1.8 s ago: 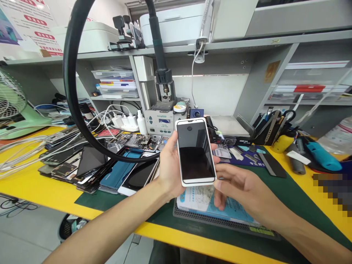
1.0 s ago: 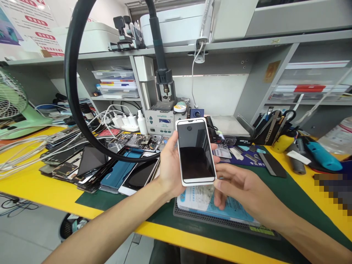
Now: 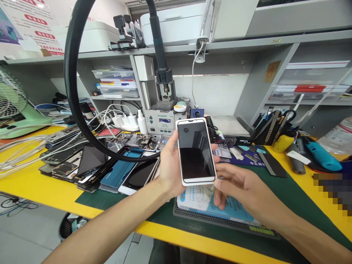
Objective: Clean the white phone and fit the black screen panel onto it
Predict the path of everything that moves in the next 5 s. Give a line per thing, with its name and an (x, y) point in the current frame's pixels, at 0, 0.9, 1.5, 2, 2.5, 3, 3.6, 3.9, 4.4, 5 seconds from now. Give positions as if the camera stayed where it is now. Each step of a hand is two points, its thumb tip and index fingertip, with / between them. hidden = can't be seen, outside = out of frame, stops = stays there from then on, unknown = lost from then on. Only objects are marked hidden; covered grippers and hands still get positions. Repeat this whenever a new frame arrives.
white phone: (195, 151) (196, 152) (199, 149) (205, 148) stops
black-framed glass screen panel: (195, 150) (196, 151) (199, 148) (205, 147) stops
left hand: (178, 133)/(214, 145) (177, 132)/(212, 139) (182, 130)/(213, 136) (189, 154)/(219, 139) (198, 175)/(226, 143) (198, 178)/(226, 143) (199, 178)/(226, 146) (198, 178)/(226, 145) (196, 179)/(225, 145) (197, 178)/(223, 152)
right hand: (211, 177)/(201, 173) (212, 176)/(201, 172) (216, 174)/(203, 166) (223, 170)/(208, 165) (227, 169)/(211, 166) stops

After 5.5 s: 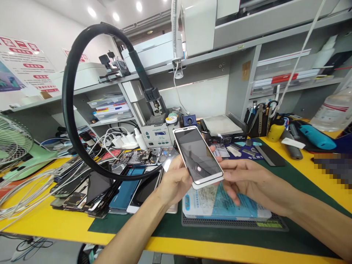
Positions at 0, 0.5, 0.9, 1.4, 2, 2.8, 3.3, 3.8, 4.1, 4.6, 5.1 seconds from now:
left hand: (194, 184)/(212, 151) (194, 180)/(211, 148) (195, 178)/(209, 152) (203, 180)/(212, 152) (206, 185)/(213, 156) stops
right hand: (219, 173)/(207, 172) (223, 173)/(211, 175) (223, 162)/(220, 162) (208, 182)/(212, 153) (209, 182)/(213, 152) (212, 181)/(212, 159) (212, 181)/(213, 159) (212, 181)/(213, 160) (212, 182)/(213, 162) (213, 181)/(213, 164) (213, 182)/(212, 166)

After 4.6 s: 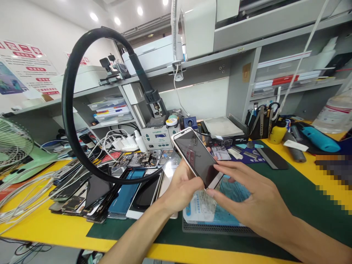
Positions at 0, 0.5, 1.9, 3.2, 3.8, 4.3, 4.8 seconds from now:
white phone: (197, 158) (197, 158) (197, 159) (198, 160) (195, 159) (195, 162) (200, 170)
black-framed glass screen panel: (197, 158) (197, 158) (197, 158) (199, 156) (225, 131) (224, 134) (220, 139)
left hand: (206, 189)/(212, 152) (206, 188)/(212, 153) (207, 188)/(213, 155) (205, 187)/(211, 160) (195, 178)/(200, 160) (189, 151)/(202, 148) (179, 147)/(198, 148)
right hand: (214, 186)/(214, 167) (215, 186)/(213, 170) (215, 185)/(214, 170) (217, 182)/(215, 167) (262, 133)/(238, 142) (260, 134)/(239, 145) (258, 139)/(238, 152)

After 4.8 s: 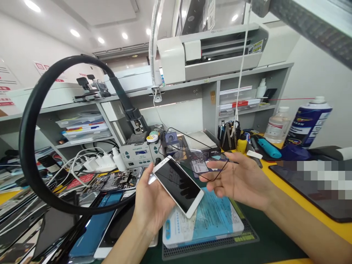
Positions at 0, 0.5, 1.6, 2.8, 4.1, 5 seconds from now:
white phone: (178, 186) (182, 187) (181, 205) stops
black-framed glass screen panel: (193, 155) (193, 156) (191, 156) (185, 185) (170, 176) (171, 167)
left hand: (158, 164)/(177, 163) (163, 173)/(174, 167) unknown
right hand: (221, 153)/(207, 166) (221, 155)/(207, 169) (216, 156)/(205, 165) (209, 169)/(201, 188) (203, 170)/(204, 177) (245, 143)/(248, 142)

